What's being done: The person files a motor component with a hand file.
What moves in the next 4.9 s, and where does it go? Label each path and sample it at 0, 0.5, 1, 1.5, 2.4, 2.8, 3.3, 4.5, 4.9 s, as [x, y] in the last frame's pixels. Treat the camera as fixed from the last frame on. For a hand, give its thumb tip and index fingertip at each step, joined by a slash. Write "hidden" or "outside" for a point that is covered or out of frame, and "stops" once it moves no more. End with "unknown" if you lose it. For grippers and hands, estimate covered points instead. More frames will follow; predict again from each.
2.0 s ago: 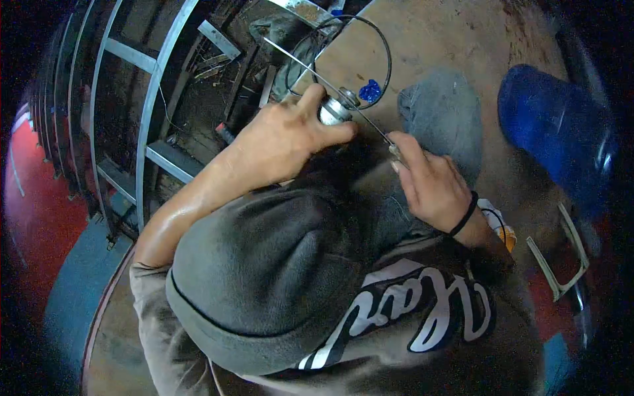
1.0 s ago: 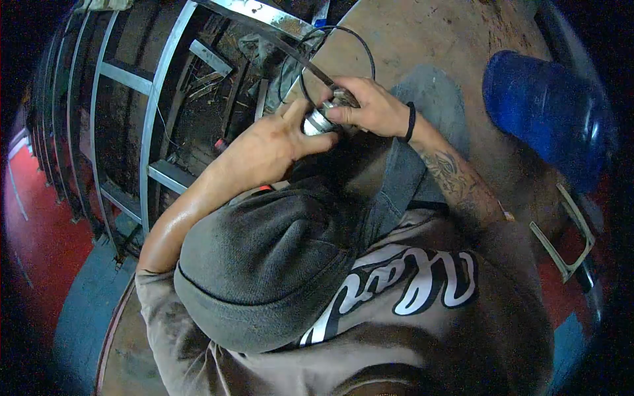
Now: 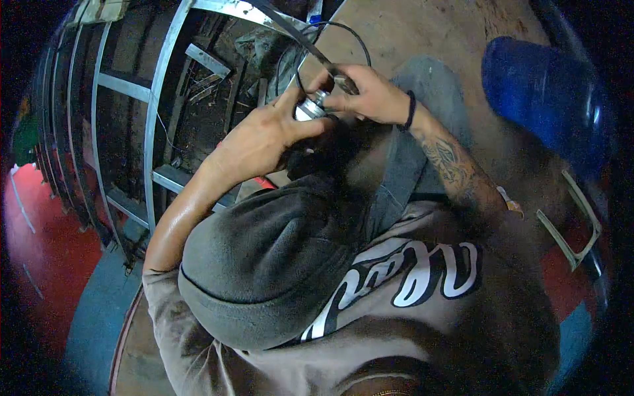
long flat metal hand file: [301, 40] [275, 42] [263, 53] [324, 49] [313, 105] [320, 111] [320, 109] [323, 108] [341, 118]
silver and black motor component: [310, 109] [311, 112] [306, 123] [304, 121] [301, 120] [295, 119] [294, 118] [295, 117] [291, 122]
left hand: [289, 141]/[325, 124] [292, 150]/[324, 126] [290, 162]/[315, 139] [293, 160]/[321, 130] [289, 160]/[314, 131] [286, 162]/[306, 129] [285, 158]/[311, 127] [290, 163]/[310, 130] [286, 158]/[303, 133]
right hand: [322, 106]/[315, 90] [305, 93]/[308, 88] [293, 100]/[305, 106] [350, 99]/[349, 79] [376, 154]/[368, 133] [376, 159]/[371, 140] [375, 157]/[372, 139] [378, 164]/[368, 144] [397, 169]/[388, 165]

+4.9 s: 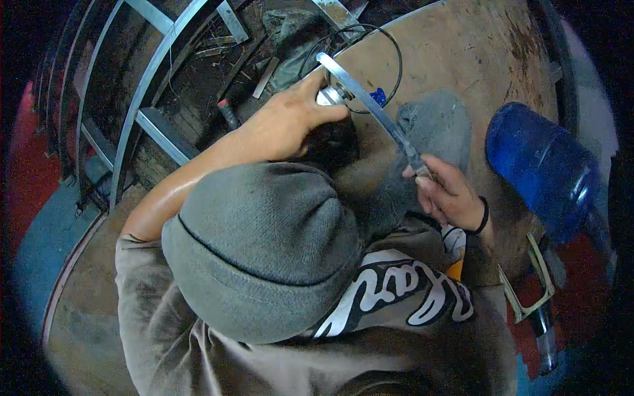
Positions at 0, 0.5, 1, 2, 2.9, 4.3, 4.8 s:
long flat metal hand file: [378, 113] [405, 107] [361, 94] [345, 74] [375, 102] [368, 87] [367, 88]
silver and black motor component: [330, 98] [335, 96] [335, 94] [339, 100] [346, 93] stops
left hand: [309, 132]/[338, 113] [317, 127]/[344, 111] [309, 128]/[351, 105] [321, 126]/[349, 112] [323, 124]/[361, 106] [315, 122]/[356, 105] [326, 116]/[353, 107]
right hand: [416, 176]/[405, 171] [427, 190]/[423, 176] [394, 154]/[398, 145] [380, 135]/[381, 123] [405, 169]/[414, 162] [399, 151]/[398, 127] [397, 151]/[398, 127]

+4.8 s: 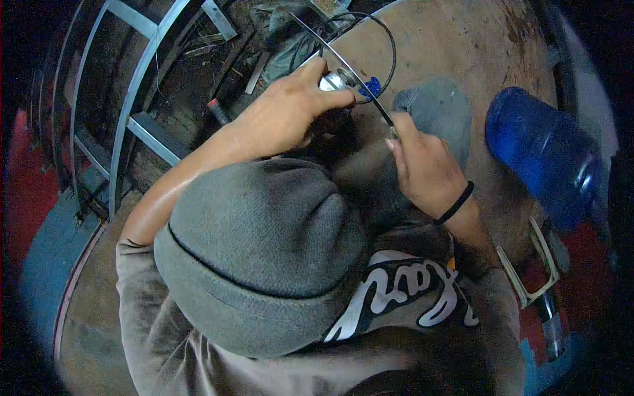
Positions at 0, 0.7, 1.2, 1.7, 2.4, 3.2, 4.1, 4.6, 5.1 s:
long flat metal hand file: [356, 77] [362, 90] [355, 62] [360, 63] [360, 64] [375, 84] [405, 120] [365, 64] [358, 52]
silver and black motor component: [332, 84] [331, 87] [346, 88] [348, 87] [354, 95] [351, 88] [366, 92] [364, 92] [370, 100]
left hand: [314, 110]/[342, 99] [303, 121]/[347, 101] [318, 117]/[360, 102] [322, 117]/[363, 101] [322, 123]/[364, 112] [325, 114]/[363, 104] [343, 123]/[378, 115] [339, 119]/[369, 111] [343, 123]/[375, 118]
right hand: [392, 143]/[391, 117] [398, 162]/[401, 145] [380, 119]/[391, 110] [390, 127]/[400, 115] [388, 134]/[392, 119] [404, 149]/[410, 138] [430, 195]/[431, 176] [397, 117]/[410, 110] [395, 119]/[403, 113]

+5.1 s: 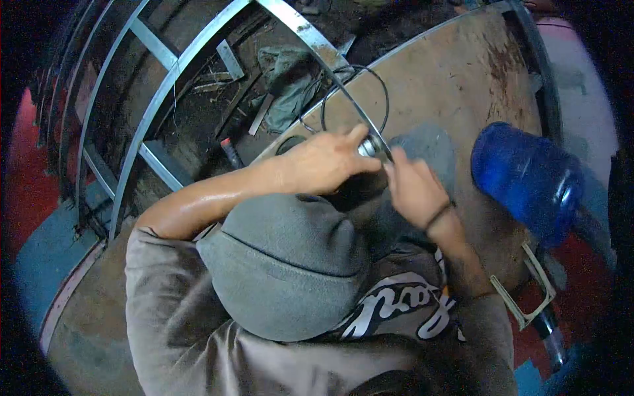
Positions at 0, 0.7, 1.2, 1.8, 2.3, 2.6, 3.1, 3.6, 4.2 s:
long flat metal hand file: [359, 109] [482, 120] [364, 127] [362, 129] [367, 126] [380, 157] [359, 115] [362, 121] [364, 116]
silver and black motor component: [368, 149] [332, 137] [347, 137] [348, 137] [359, 143] [353, 144] [362, 148] [354, 144] [360, 144]
left hand: [345, 168]/[371, 164] [318, 160]/[343, 147] [332, 158]/[357, 149] [330, 162]/[359, 150] [336, 165]/[362, 161] [333, 162]/[361, 154] [337, 165]/[369, 159] [336, 167]/[366, 158] [339, 163]/[368, 154]
right hand: [387, 165]/[394, 159] [471, 190]/[476, 175] [386, 179]/[396, 177] [385, 180]/[395, 177] [389, 190]/[399, 186] [398, 213]/[406, 206] [384, 174]/[390, 167] [381, 181]/[387, 170] [384, 172]/[388, 161]

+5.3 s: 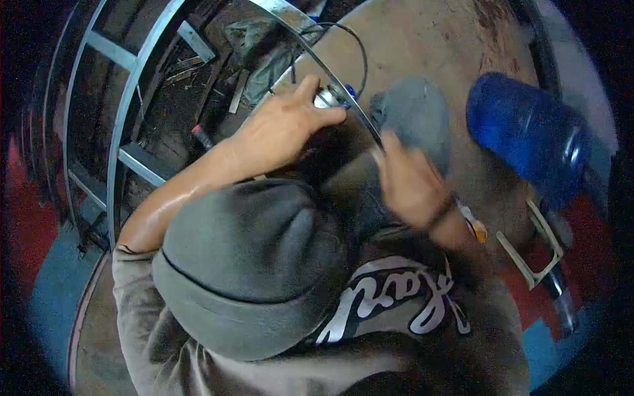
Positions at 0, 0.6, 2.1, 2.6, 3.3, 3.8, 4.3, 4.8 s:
long flat metal hand file: [344, 92] [356, 119] [374, 130] [338, 78] [332, 70] [328, 82] [327, 60] [365, 95]
silver and black motor component: [325, 100] [317, 105] [332, 109] [329, 101] [332, 100] [327, 114] [318, 120] [332, 117]
left hand: [309, 134]/[342, 118] [302, 127]/[331, 117] [310, 134]/[344, 122] [315, 133]/[346, 120] [313, 129]/[349, 113] [304, 137]/[338, 128] [299, 142]/[326, 136] [308, 141]/[337, 133]
right hand: [379, 159]/[386, 149] [384, 174]/[390, 163] [399, 192]/[403, 178] [365, 134]/[373, 127] [359, 124]/[366, 114] [364, 135]/[372, 130] [340, 124]/[338, 96] [394, 165]/[401, 130]

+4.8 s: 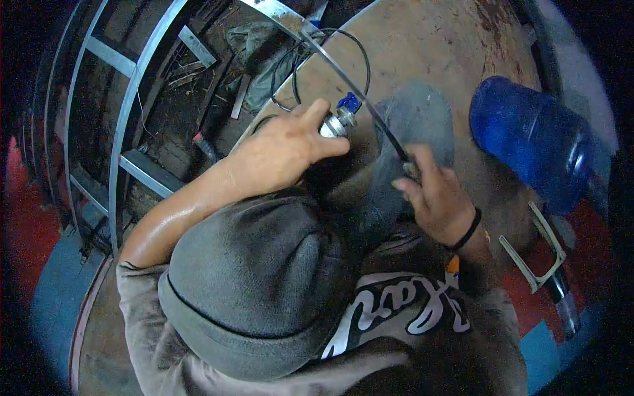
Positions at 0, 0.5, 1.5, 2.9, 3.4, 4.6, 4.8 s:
long flat metal hand file: [369, 104] [362, 112] [375, 110] [413, 162] [399, 134] [377, 116] [407, 143]
silver and black motor component: [334, 128] [337, 133] [355, 142] [370, 147] [366, 135] [362, 146] [356, 121]
left hand: [310, 153]/[340, 144] [317, 159]/[339, 150] [341, 171]/[372, 148] [346, 170]/[384, 157] [347, 162]/[384, 147] [339, 170]/[378, 156] [340, 152]/[377, 129]
right hand: [399, 177]/[406, 141] [396, 185]/[403, 165] [413, 192]/[414, 172] [430, 233]/[440, 214] [417, 209]/[424, 186] [410, 193]/[419, 175] [427, 220]/[435, 200]

